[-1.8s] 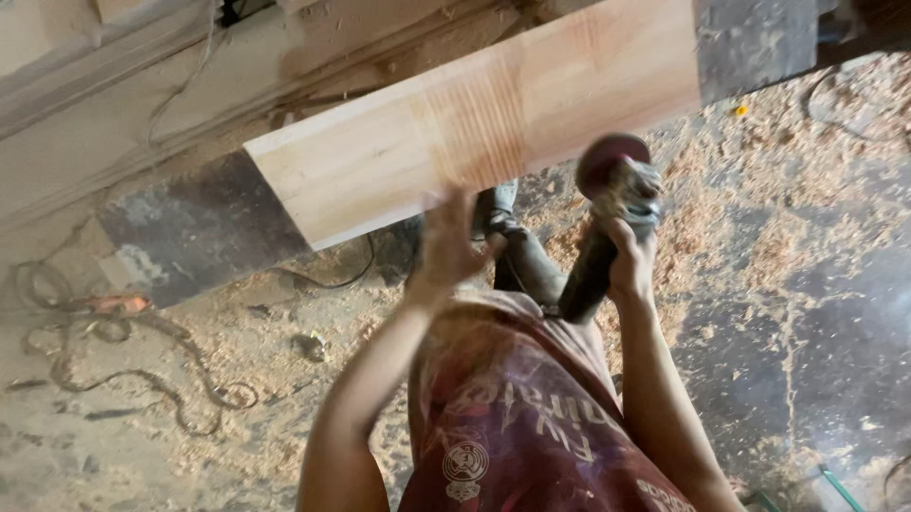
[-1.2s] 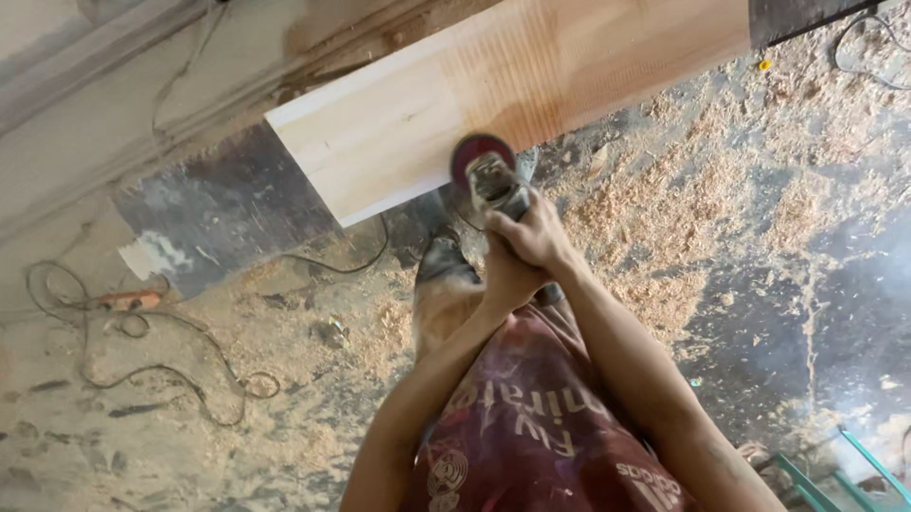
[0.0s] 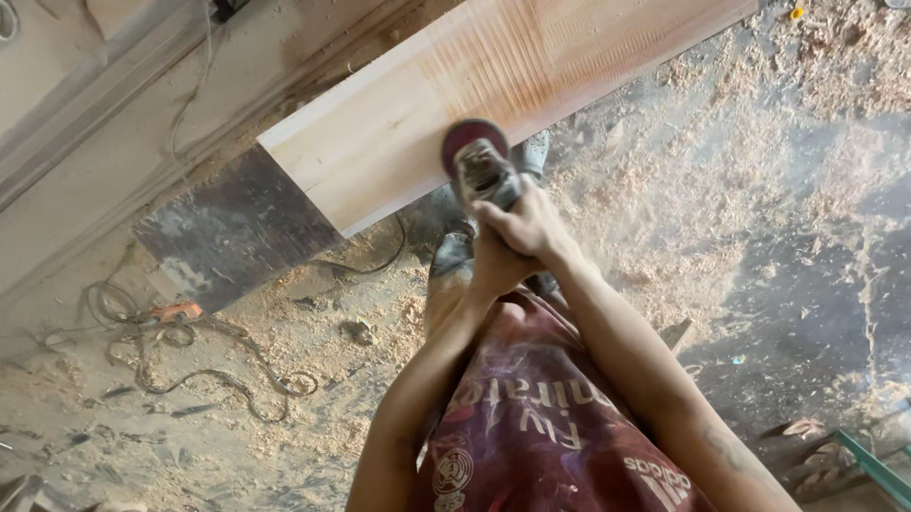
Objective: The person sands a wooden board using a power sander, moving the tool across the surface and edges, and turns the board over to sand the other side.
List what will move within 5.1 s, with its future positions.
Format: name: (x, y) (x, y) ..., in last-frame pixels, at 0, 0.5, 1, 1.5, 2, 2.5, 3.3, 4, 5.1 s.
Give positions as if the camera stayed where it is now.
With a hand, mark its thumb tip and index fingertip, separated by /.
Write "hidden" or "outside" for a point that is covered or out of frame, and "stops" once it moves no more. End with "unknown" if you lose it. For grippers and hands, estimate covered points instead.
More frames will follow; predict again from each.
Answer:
handheld power sander with red disc: (488, 182) (570, 160) (610, 150) (503, 174) (622, 141) (514, 165) (608, 154) (464, 175) (649, 118)
left hand: (551, 254)/(517, 202) (615, 244)/(575, 177) (627, 237)/(600, 167) (563, 234)/(537, 201) (665, 231)/(622, 156) (582, 236)/(549, 182) (654, 243)/(616, 168) (544, 250)/(511, 193) (646, 221)/(616, 136)
right hand: (481, 207)/(506, 182) (553, 178)/(562, 162) (600, 155)/(600, 149) (497, 200)/(523, 180) (608, 157)/(615, 146) (506, 197)/(545, 176) (591, 174)/(602, 153) (452, 207)/(493, 177) (636, 115)/(624, 116)

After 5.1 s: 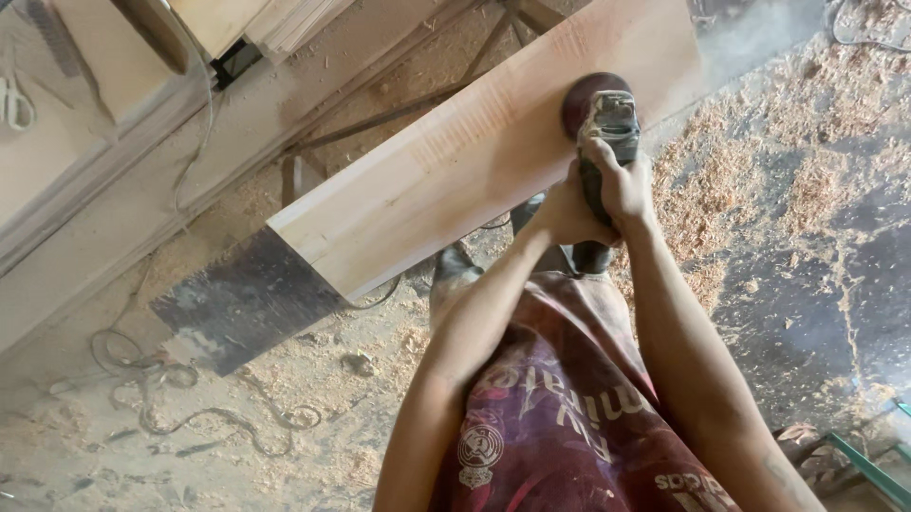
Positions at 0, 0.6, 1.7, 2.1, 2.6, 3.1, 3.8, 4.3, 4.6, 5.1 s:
handheld power sander with red disc: (608, 142) (460, 181) (454, 172) (494, 150) (588, 107) (445, 167) (567, 107) (488, 145) (394, 182) (585, 110)
left hand: (616, 239)/(581, 158) (537, 255)/(493, 196) (529, 243)/(491, 187) (568, 222)/(523, 162) (612, 209)/(569, 128) (537, 223)/(488, 173) (635, 192)/(586, 129) (536, 235)/(498, 169) (479, 241)/(440, 186) (620, 216)/(582, 148)
right hand: (593, 142)/(584, 142) (451, 209)/(488, 191) (444, 198)/(470, 171) (477, 176)/(491, 155) (566, 121)/(569, 123) (436, 197)/(475, 168) (550, 125)/(568, 118) (469, 168)/(477, 157) (383, 212)/(419, 180) (569, 128)/(574, 120)

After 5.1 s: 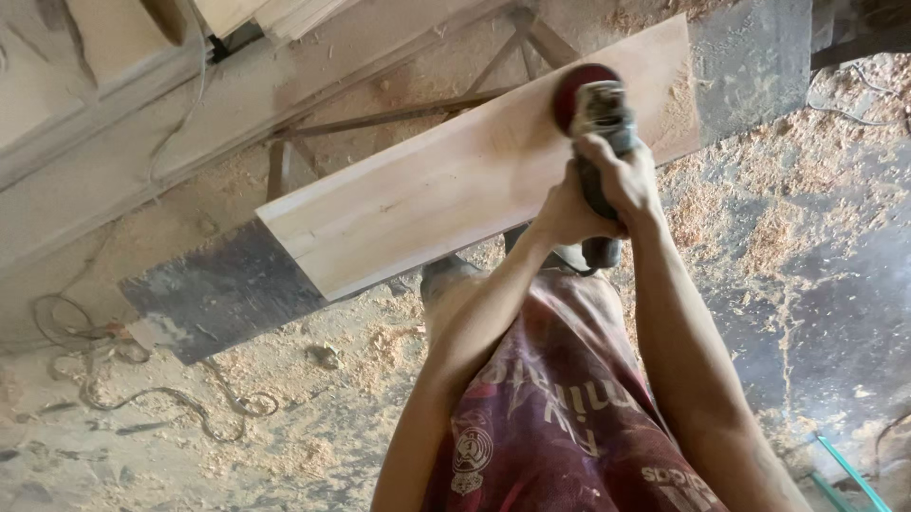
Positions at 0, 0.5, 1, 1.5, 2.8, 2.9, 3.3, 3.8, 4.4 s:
handheld power sander with red disc: (602, 134) (742, 240) (742, 239) (669, 81) (527, 196) (533, 205) (526, 101) (504, 137) (473, 198)
light wooden board: (487, 168) (529, 142) (509, 157) (452, 166) (538, 150) stops
left hand: (620, 235)/(589, 170) (518, 98)/(491, 84) (509, 115)/(499, 91) (591, 212)/(560, 193) (649, 161)/(598, 156) (657, 165)/(607, 158) (665, 111)/(601, 110) (638, 148)/(591, 130) (575, 223)/(500, 207)
right hand: (590, 146)/(589, 141) (720, 248)/(734, 219) (716, 255)/(728, 223) (662, 152)/(665, 110) (575, 213)/(526, 154) (579, 224)/(529, 170) (561, 151)/(526, 77) (533, 179)/(508, 113) (490, 224)/(487, 158)

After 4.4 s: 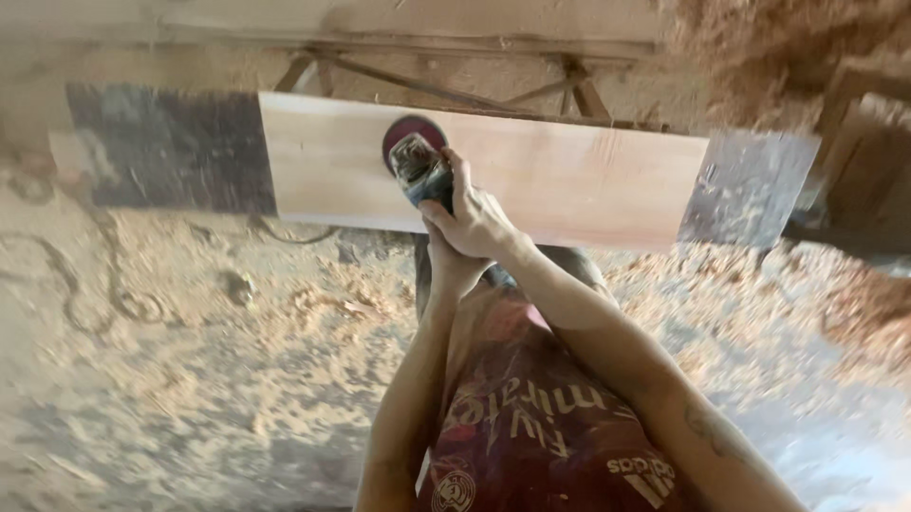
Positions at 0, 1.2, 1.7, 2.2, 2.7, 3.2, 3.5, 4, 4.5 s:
handheld power sander with red disc: (426, 176) (721, 233) (582, 185) (650, 244) (678, 258) (631, 259) (669, 279) (684, 280) (609, 282)
left hand: (501, 242)/(444, 199) (684, 308)/(676, 244) (611, 260)/(578, 209) (662, 321)/(638, 261) (652, 326)/(638, 269) (646, 324)/(630, 276) (667, 352)/(651, 292) (669, 345)/(660, 294) (609, 308)/(610, 310)
right hand: (430, 205)/(455, 146) (721, 237)/(752, 232) (579, 205)/(591, 195) (655, 255)/(656, 240) (687, 263)/(677, 254) (638, 273)/(644, 255) (667, 289)/(668, 283) (683, 291)/(683, 283) (619, 300)/(617, 291)

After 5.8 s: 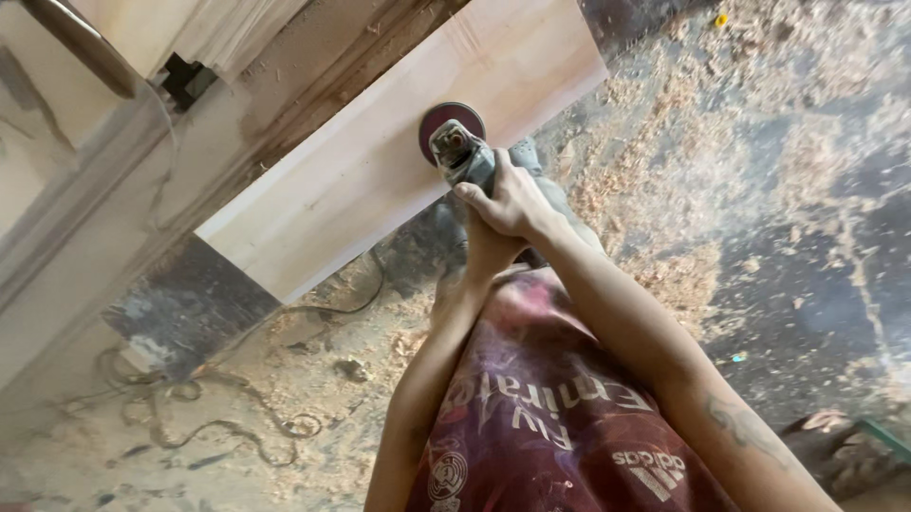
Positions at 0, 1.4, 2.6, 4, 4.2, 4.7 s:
handheld power sander with red disc: (467, 161) (602, 113) (512, 130) (446, 82) (435, 168) (528, 84)
left hand: (541, 218)/(494, 173) (632, 214)/(589, 149) (619, 140)/(569, 119) (566, 102)/(481, 91) (535, 171)/(463, 151) (637, 160)/(549, 113)
right hand: (462, 188)/(490, 153) (594, 133)/(609, 116) (535, 166)/(529, 102) (460, 114)/(454, 72) (462, 192)/(460, 136) (520, 122)/(529, 89)

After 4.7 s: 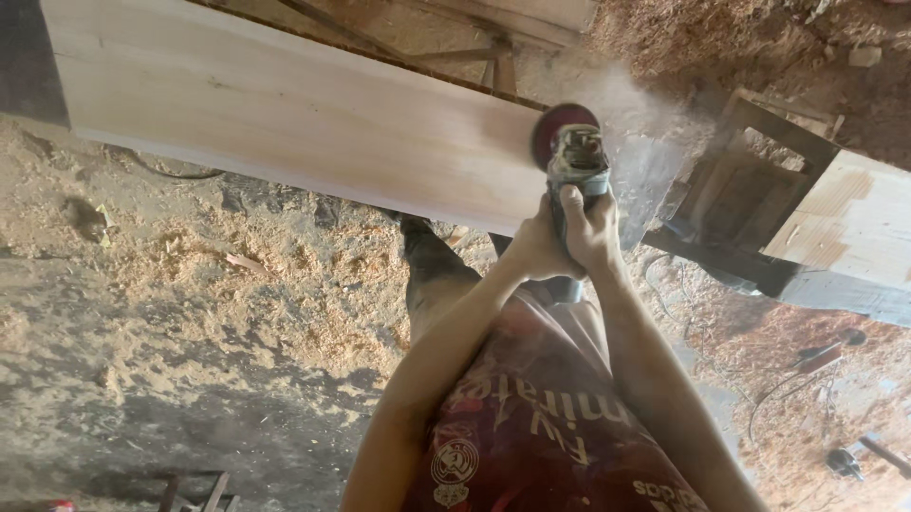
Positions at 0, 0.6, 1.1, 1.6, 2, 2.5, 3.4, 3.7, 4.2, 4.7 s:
handheld power sander with red disc: (576, 172) (559, 157) (568, 169) (567, 195) (537, 162) (535, 152) (576, 208) (619, 216) (574, 243) (546, 214)
left hand: (582, 272)/(552, 197) (580, 263)/(565, 182) (571, 267)/(560, 202) (577, 289)/(571, 207) (537, 259)/(528, 180) (553, 254)/(544, 181) (579, 295)/(581, 228) (590, 295)/(588, 227) (567, 299)/(562, 275) (547, 291)/(549, 251)
right hand: (570, 189)/(573, 175) (552, 180)/(552, 171) (562, 190)/(558, 184) (565, 211)/(569, 196) (528, 186)/(543, 175) (532, 171)/(542, 168) (574, 225)/(582, 213) (621, 230)/(622, 224) (578, 258)/(587, 250) (543, 233)/(552, 225)

